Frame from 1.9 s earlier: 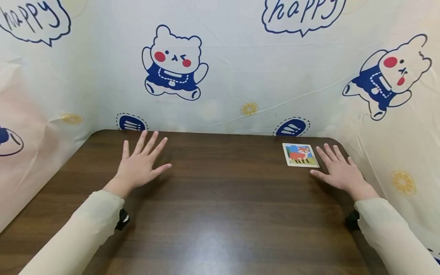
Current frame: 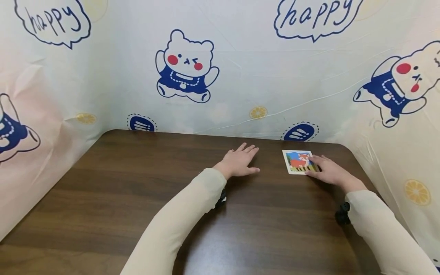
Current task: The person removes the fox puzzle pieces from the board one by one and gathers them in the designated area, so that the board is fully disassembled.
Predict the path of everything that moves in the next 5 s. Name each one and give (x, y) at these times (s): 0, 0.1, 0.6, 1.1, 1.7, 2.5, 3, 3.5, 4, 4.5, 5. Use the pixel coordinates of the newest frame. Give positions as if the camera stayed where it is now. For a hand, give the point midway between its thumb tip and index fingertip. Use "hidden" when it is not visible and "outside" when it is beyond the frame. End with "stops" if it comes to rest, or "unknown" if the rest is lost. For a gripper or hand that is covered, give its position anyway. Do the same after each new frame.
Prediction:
fox puzzle board: (300, 162) (299, 162) (289, 165) (281, 168) (275, 172) (260, 180) (247, 184) (234, 187) (228, 193) stops
left hand: (253, 159) (256, 160) (267, 165) (262, 168) (256, 172) (240, 179) (227, 184) (214, 188) (207, 193) (207, 191) (208, 188)
right hand: (301, 166) (299, 166) (289, 168) (282, 171) (276, 175) (266, 186) (253, 190) (241, 193) (236, 199) (235, 196) (225, 184)

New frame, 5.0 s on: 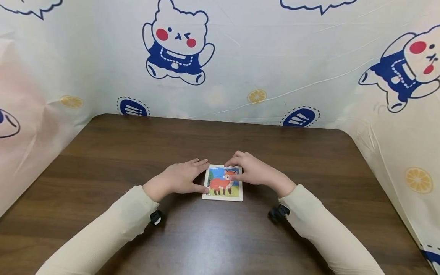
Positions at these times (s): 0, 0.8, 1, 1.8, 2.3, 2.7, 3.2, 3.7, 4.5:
blue and green puzzle piece: (214, 173) (214, 173) (214, 173) (214, 173) (214, 173) (212, 173) (211, 172) (212, 171) (225, 169)
right hand: (220, 174) (209, 173) (208, 173) (208, 173) (205, 174) (206, 173) (205, 172) (205, 169) (218, 165)

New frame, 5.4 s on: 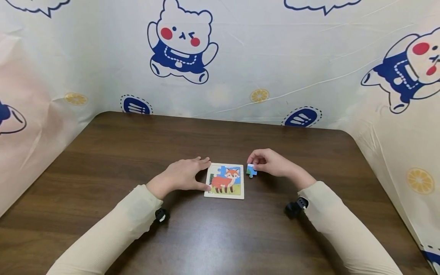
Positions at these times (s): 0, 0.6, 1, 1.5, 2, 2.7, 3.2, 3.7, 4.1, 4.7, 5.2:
blue sky puzzle piece with orange tab: (225, 172) (225, 172) (225, 172) (225, 172) (225, 172) (223, 172) (224, 171) (223, 168) (233, 168) (254, 169) (266, 170)
right hand: (244, 166) (248, 167) (251, 163) (230, 164) (216, 170) (215, 174) (215, 172) (214, 168) (225, 168) (245, 168) (258, 169)

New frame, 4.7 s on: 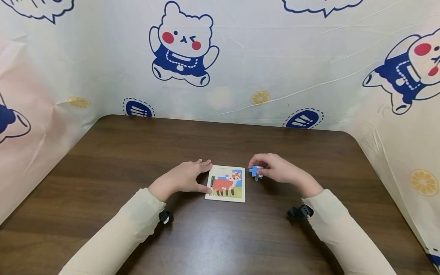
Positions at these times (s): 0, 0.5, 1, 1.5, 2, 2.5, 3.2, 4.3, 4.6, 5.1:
blue sky puzzle piece with orange tab: (255, 171) (267, 172) (274, 174) stops
right hand: (246, 170) (260, 171) (266, 173) (267, 171) (269, 171) (249, 169) (227, 176) (226, 178) (224, 174) (225, 173)

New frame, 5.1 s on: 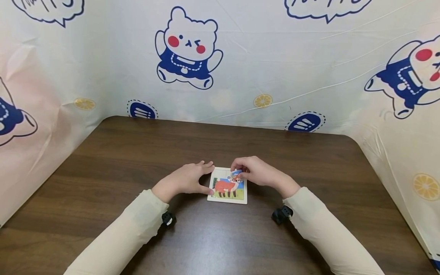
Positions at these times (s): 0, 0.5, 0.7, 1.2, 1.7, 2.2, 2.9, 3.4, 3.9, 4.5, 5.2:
fox head puzzle piece: (237, 175) (248, 174) (255, 173) (271, 170) (287, 173) (298, 176) (298, 180) stops
right hand: (228, 175) (239, 173) (246, 172) (263, 169) (280, 173) (290, 175) (292, 177) (291, 174) (263, 170) (228, 174) (216, 183)

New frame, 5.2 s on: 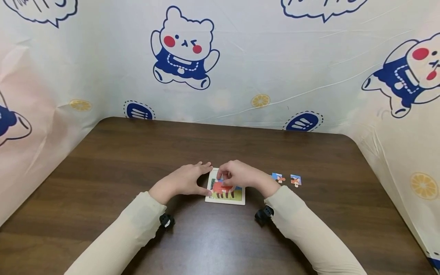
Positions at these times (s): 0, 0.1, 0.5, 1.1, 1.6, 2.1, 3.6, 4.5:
orange and dark green puzzle piece: (217, 186) (217, 186) (217, 186) (216, 185) (217, 185) (218, 183) (255, 187) (260, 190)
right hand: (213, 184) (213, 184) (214, 184) (213, 182) (213, 181) (214, 180) (251, 185) (256, 186)

